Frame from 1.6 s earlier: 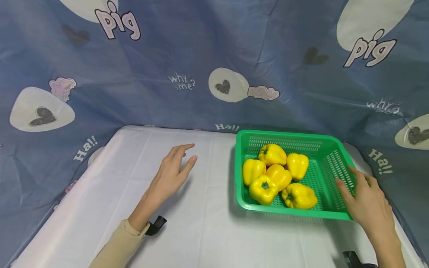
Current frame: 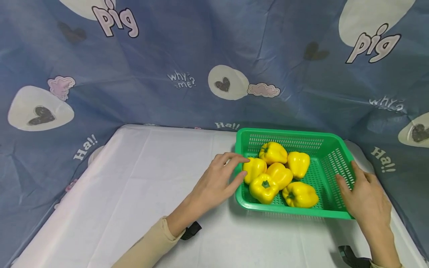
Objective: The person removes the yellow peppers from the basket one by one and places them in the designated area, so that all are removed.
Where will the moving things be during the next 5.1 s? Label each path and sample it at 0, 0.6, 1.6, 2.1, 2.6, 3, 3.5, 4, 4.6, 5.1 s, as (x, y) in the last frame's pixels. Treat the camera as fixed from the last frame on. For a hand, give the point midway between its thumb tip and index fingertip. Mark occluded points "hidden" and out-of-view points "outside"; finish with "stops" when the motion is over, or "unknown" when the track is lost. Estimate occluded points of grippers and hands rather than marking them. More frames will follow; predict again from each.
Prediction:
yellow bell pepper: (263, 188) (263, 188) (263, 188) (265, 191) (267, 190) (262, 181) (249, 169) (236, 151) (220, 142) (220, 150)
left hand: (242, 168) (258, 176) (263, 192) (263, 192) (267, 190) (262, 181) (249, 167) (235, 148) (215, 137) (215, 141)

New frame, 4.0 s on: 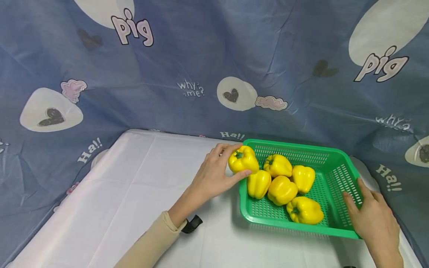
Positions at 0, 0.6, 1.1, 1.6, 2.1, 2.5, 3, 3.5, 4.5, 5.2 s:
yellow bell pepper: (243, 161) (227, 151) (225, 159) (229, 163) stops
left hand: (242, 158) (221, 146) (221, 149) (224, 152) (226, 155) (227, 156) (228, 153) (226, 152) (234, 147) (251, 156)

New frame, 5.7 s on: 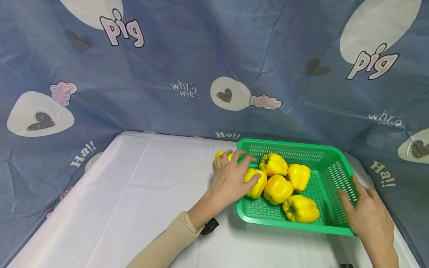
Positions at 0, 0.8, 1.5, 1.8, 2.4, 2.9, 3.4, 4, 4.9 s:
yellow bell pepper: (255, 183) (255, 183) (255, 182) (255, 182) (256, 183) (256, 182) (258, 179) (259, 176) (242, 166)
left hand: (253, 168) (256, 180) (256, 179) (259, 181) (259, 182) (259, 181) (259, 178) (255, 173) (235, 162)

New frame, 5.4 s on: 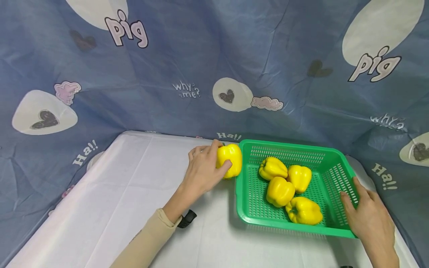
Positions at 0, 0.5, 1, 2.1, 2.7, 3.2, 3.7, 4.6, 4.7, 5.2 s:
yellow bell pepper: (229, 160) (212, 157) (207, 158) (205, 165) stops
left hand: (221, 154) (204, 149) (199, 151) (198, 155) (198, 155) (199, 154) (201, 153) (219, 152) (222, 153) (236, 161)

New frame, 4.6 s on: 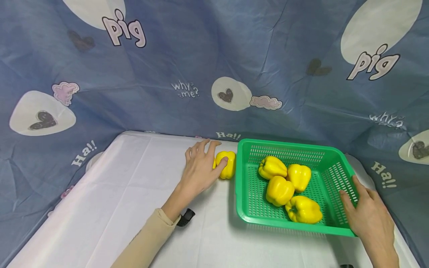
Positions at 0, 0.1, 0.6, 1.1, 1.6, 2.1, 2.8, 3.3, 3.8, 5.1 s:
left hand: (219, 151) (221, 153) (235, 161) (250, 171) (261, 176) (271, 183) (279, 192) (282, 196) (278, 194) (276, 202)

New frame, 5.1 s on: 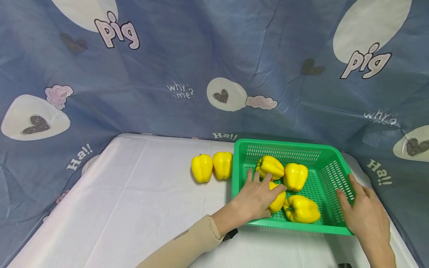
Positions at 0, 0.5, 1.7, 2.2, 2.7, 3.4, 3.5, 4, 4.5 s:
yellow bell pepper: (273, 197) (272, 198) (269, 199) (272, 193) (272, 187) (258, 174) (255, 171) (233, 161) (207, 156)
left hand: (274, 201) (278, 206) (271, 207) (269, 202) (270, 194) (255, 182) (252, 179) (230, 167) (205, 160)

